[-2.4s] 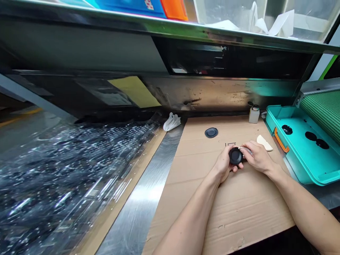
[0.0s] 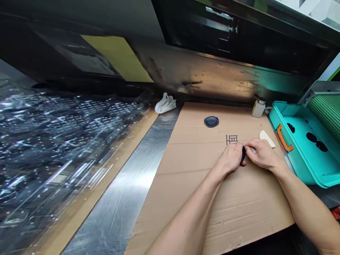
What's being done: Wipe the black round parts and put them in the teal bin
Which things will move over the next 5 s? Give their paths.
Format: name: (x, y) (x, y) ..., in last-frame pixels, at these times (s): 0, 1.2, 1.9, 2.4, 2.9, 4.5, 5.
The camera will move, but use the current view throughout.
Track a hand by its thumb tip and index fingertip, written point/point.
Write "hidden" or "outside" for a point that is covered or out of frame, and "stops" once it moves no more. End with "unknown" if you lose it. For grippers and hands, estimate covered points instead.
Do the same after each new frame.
black round part: (243, 155) (231, 145) (231, 143) (235, 138) (222, 140) (210, 123) (210, 123)
small knife with white cloth-wrapped handle: (250, 148) (263, 145) (258, 147) (261, 148) (261, 151) hidden hidden
left hand: (243, 140)/(245, 161) (230, 137)/(240, 143) (228, 133)/(239, 138) (245, 144)/(229, 119) (227, 136)/(217, 131) unknown

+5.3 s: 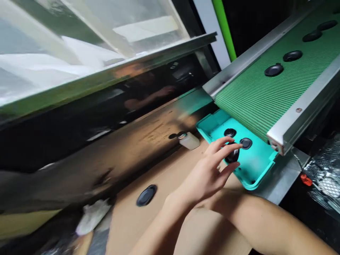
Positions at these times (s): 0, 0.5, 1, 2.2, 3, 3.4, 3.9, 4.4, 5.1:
black round part: (232, 154) (118, 232) (107, 249) outside (121, 232) (133, 227) (136, 228) (141, 227) (142, 226)
small knife with white cloth-wrapped handle: hidden (187, 194) (183, 201) (184, 199) (199, 201) stops
cream half-round sponge: (206, 163) (206, 163) (206, 163) (206, 163) (163, 190) (151, 216) (154, 219) (152, 211) (158, 212)
left hand: (236, 164)/(239, 149) (128, 218)/(140, 200) (127, 220)/(136, 216) (121, 225)/(119, 223) (132, 214)/(144, 199) (143, 209)/(152, 196) (147, 207)/(156, 201) (151, 205)/(160, 200) (151, 204)/(161, 196)

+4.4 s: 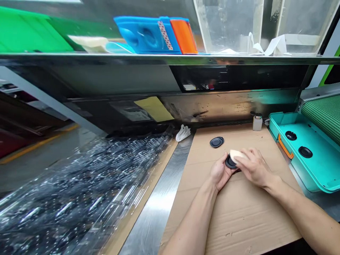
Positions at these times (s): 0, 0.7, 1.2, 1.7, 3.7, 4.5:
black round part: (305, 152) (305, 152) (305, 152) (305, 152) (305, 152) (279, 140)
cream half-round sponge: (237, 156) (235, 159) (243, 147) (261, 148) (260, 148) hidden
left hand: (229, 152)/(237, 153) (231, 151)/(238, 151) (228, 151)/(236, 150) (240, 158)/(231, 144) unknown
right hand: (238, 166)/(232, 160) (236, 159)/(236, 155) (244, 151)/(245, 148) (262, 146)/(264, 144) (258, 148)/(259, 147) (259, 150)/(260, 148)

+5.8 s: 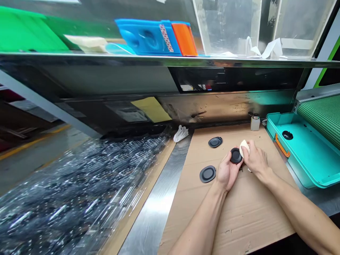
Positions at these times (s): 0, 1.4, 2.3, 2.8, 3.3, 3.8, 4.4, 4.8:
black round part: (236, 156) (227, 160) (234, 162) (238, 166) (240, 169) (240, 167) (242, 168) (242, 169)
small knife with white cloth-wrapped handle: (256, 172) (256, 172) (246, 160) (247, 162) (247, 163) stops
cream half-round sponge: (244, 147) (255, 149) stops
left hand: (231, 152)/(237, 146) (220, 154)/(235, 155) (231, 156)/(239, 159) (233, 154)/(244, 169) (236, 156)/(245, 172) (234, 155)/(245, 169) (238, 157)/(246, 172) (238, 157)/(246, 172)
right hand: (241, 152)/(243, 148) (254, 149)/(255, 145) (243, 159)/(244, 162) (243, 161)/(244, 165) (245, 164)/(246, 167) (244, 163)/(245, 168) (245, 164)/(248, 169) (246, 164)/(249, 169)

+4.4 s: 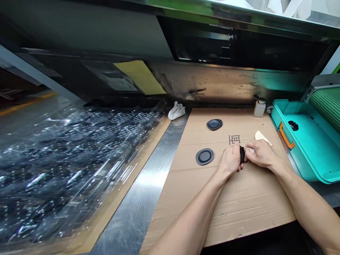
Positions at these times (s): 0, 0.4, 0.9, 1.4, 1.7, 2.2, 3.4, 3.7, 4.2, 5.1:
black round part: (242, 154) (242, 155) (243, 155) (233, 146) (232, 147) (239, 153) (242, 155) (212, 140) (225, 140) (237, 145)
small knife with white cloth-wrapped handle: (250, 150) (250, 151) (250, 149) (257, 142) (254, 143) (250, 149) (254, 150) (259, 164) stops
cream half-round sponge: (262, 137) (262, 137) (262, 137) (262, 137) (262, 137) (262, 137) (262, 137) (262, 137) (255, 134) (261, 135)
left hand: (240, 142)/(246, 158) (240, 142)/(247, 158) (242, 142)/(247, 160) (231, 140)/(242, 145) (231, 140)/(242, 145) (237, 140)/(246, 151) (238, 139)/(248, 152) (214, 134)/(225, 134) (220, 133)/(233, 134) (235, 137)/(234, 131)
right hand: (247, 150)/(249, 156) (247, 150)/(250, 156) (247, 149)/(251, 155) (252, 140)/(255, 148) (249, 141)/(253, 149) (246, 147)/(248, 153) (248, 150)/(251, 157) (250, 143)/(252, 144) (253, 138)/(254, 132) (258, 138)/(260, 134)

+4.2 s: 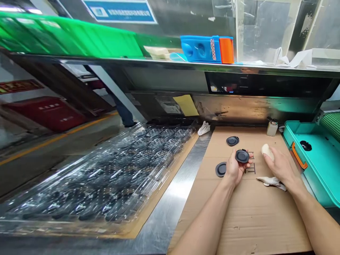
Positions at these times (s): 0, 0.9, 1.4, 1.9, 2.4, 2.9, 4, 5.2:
black round part: (242, 156) (249, 161) (255, 161) (249, 161) (248, 156) (233, 140) (228, 143) (228, 143)
black round part: hidden hidden hidden hidden outside outside (323, 135) hidden
cream half-round sponge: (267, 152) (274, 153) (273, 153) (273, 153) (276, 153) (279, 153) hidden (267, 156)
left hand: (237, 150)/(248, 151) (250, 154)/(249, 148) (263, 169)/(250, 148) (251, 157)/(249, 153) (249, 159)/(246, 148) (239, 144)/(232, 137) outside/(323, 132) unknown
right hand: (265, 156)/(266, 150) (270, 155)/(272, 152) (271, 155)/(272, 151) (271, 155)/(272, 152) (270, 156)/(272, 153) (268, 156)/(270, 151) (270, 157)/(267, 153) (256, 159)/(257, 156)

